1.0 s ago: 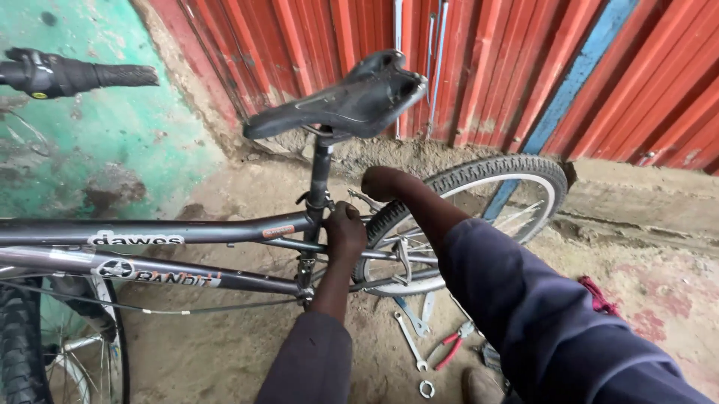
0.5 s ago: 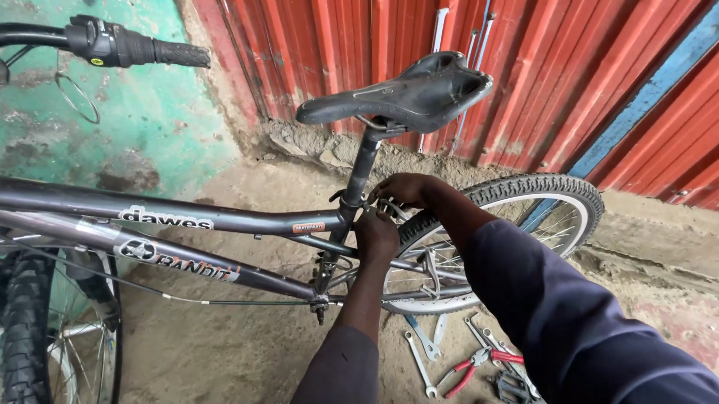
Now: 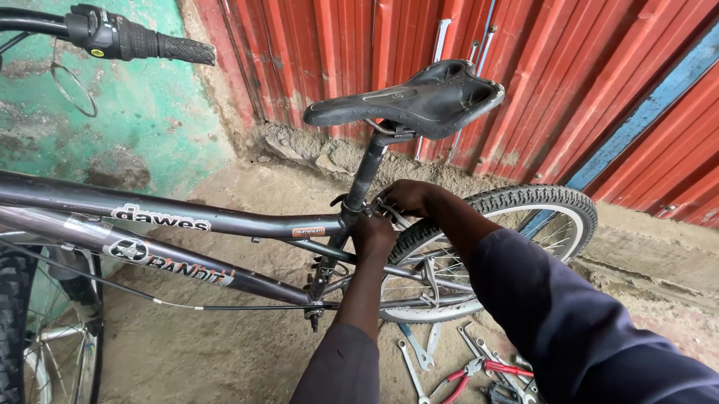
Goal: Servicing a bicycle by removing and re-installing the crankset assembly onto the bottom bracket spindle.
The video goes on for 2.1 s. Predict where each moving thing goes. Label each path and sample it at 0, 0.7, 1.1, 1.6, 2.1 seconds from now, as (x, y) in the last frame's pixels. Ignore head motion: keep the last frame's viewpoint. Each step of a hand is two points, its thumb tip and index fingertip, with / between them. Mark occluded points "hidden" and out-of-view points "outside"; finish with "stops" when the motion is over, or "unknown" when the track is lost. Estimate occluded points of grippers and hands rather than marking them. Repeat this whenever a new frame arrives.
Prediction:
silver rear V-brake: (389, 212) (391, 208) (401, 211) stops
left hand: (378, 222)/(376, 228) (382, 225)/(382, 231) (390, 227)/(392, 234) (394, 221)/(385, 224) (392, 227)/(388, 232)
right hand: (387, 202)/(380, 207) (375, 184)/(382, 196) (372, 192)/(380, 199) (387, 193)/(392, 199) (389, 195)/(394, 203)

